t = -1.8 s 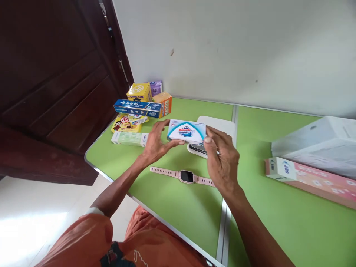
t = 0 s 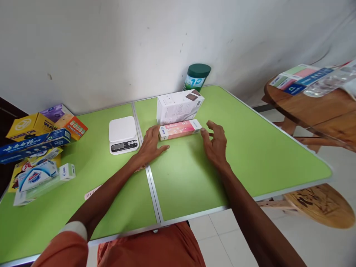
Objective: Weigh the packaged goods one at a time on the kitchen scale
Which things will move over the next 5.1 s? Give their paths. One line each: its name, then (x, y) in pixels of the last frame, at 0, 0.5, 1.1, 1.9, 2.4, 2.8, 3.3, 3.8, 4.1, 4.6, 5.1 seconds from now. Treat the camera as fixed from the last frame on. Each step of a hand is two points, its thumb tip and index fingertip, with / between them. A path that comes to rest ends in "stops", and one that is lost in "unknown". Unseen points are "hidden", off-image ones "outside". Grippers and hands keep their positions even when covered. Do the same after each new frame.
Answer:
pink toothpaste box: (180, 130) (175, 131) (118, 132) stops
left hand: (168, 147)/(162, 127) (162, 141)/(160, 129) (109, 140)/(103, 131) (107, 139)/(98, 130) (108, 139)/(100, 131) (110, 140)/(101, 131) (113, 141)/(102, 131) stops
right hand: (201, 128)/(202, 122) (191, 126)/(189, 123) (129, 129)/(132, 122) (135, 128)/(139, 122) (134, 129)/(137, 123) (133, 130)/(135, 126) stops

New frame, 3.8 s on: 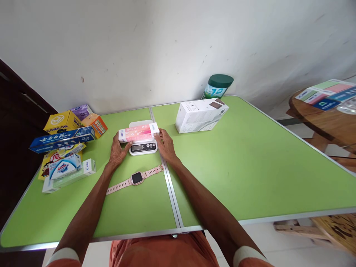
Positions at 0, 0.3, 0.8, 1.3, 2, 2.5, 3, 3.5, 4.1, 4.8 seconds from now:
pink toothpaste box: (139, 133) (138, 132) (139, 132) (139, 133) (138, 133) (139, 133) (134, 134) (68, 156) (69, 155) (64, 153)
left hand: (132, 142)/(120, 131) (133, 142)/(120, 131) (132, 142)/(120, 131) (132, 142)/(121, 131) (131, 142)/(121, 132) (132, 142)/(123, 133) (120, 149)/(105, 137) (56, 170)/(45, 161) (56, 166)/(37, 158) (165, 154)/(162, 137)
right hand: (154, 133)/(154, 130) (154, 133)/(153, 130) (154, 133)/(153, 131) (154, 133)/(153, 130) (153, 134)/(153, 131) (152, 136)/(153, 132) (146, 137)/(147, 132) (80, 158)/(83, 150) (103, 159)/(104, 153) (254, 138)/(256, 131)

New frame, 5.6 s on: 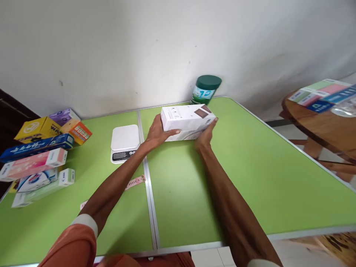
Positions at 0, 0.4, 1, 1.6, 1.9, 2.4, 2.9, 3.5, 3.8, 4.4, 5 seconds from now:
large white box with brown squares: (188, 122) (130, 129) (119, 130) stops
left hand: (180, 131)/(165, 116) (122, 132)/(113, 115) (110, 133)/(99, 116) (102, 146)/(102, 132) (96, 145)/(99, 131) (99, 147)/(104, 133) (104, 147)/(108, 137) (106, 147)/(109, 137) (107, 147)/(108, 137) (110, 147)/(109, 138) (113, 147)/(110, 137)
right hand: (217, 116)/(199, 113) (158, 113)/(142, 115) (141, 114)/(130, 115) (148, 130)/(142, 126) (151, 129)/(144, 127) (149, 129)/(141, 130) (147, 130)/(139, 132) (145, 130)/(137, 134) (143, 130)/(137, 135) (141, 131)/(135, 135) (140, 133)/(135, 137)

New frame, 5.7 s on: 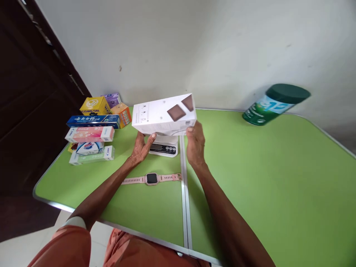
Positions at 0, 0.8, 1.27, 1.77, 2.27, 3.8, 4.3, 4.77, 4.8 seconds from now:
large white box with brown squares: (165, 116) (73, 110) (79, 175) (95, 161) (83, 161) stops
dark green plastic bottle: (274, 105) (274, 105) (274, 105) (274, 105) (274, 105) (279, 99) (264, 119) (246, 133) (240, 129)
left hand: (154, 134)/(150, 123) (53, 139)/(63, 132) (63, 194)/(69, 194) (82, 178)/(78, 174) unknown
right hand: (188, 127)/(183, 117) (94, 128)/(94, 114) (95, 184)/(101, 166) (111, 171)/(109, 162) (164, 164)/(161, 153) (254, 104)/(284, 98) (244, 129)/(259, 124) (221, 151)/(238, 141) (215, 149)/(232, 137)

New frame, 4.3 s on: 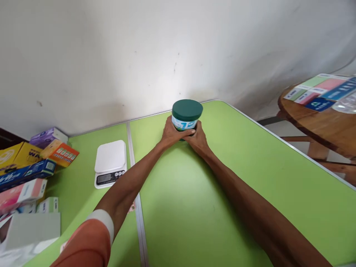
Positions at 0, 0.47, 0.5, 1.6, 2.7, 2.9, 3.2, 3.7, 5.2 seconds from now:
dark green plastic bottle: (186, 119) (161, 146) (154, 146) (92, 156) (89, 158) stops
left hand: (196, 131)/(178, 116) (172, 168)/(151, 139) (165, 169)/(144, 138) (106, 166)/(89, 154) (97, 171)/(99, 160) stops
right hand: (176, 132)/(188, 122) (153, 168)/(167, 150) (146, 169)/(160, 149) (99, 172)/(113, 148) (104, 169)/(121, 147) (104, 168)/(121, 147) (104, 169)/(120, 148) (103, 169)/(118, 150) (103, 168)/(116, 153)

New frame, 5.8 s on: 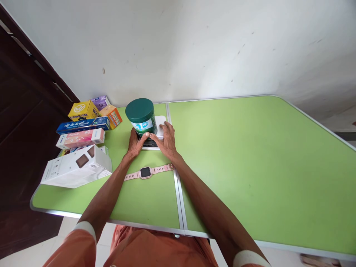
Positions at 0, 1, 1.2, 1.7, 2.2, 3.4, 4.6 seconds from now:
dark green plastic bottle: (142, 118) (142, 118) (141, 118) (143, 116) (147, 119) (118, 122) (111, 132)
left hand: (148, 132)/(142, 126) (147, 132)/(142, 126) (147, 132)/(142, 126) (150, 131)/(142, 124) (154, 133)/(143, 126) (132, 132)/(110, 126) (90, 178)/(49, 177)
right hand: (148, 133)/(156, 125) (146, 134)/(155, 125) (146, 134)/(155, 125) (149, 132)/(155, 122) (152, 135)/(155, 125) (120, 130)/(125, 125) (103, 164)/(108, 144)

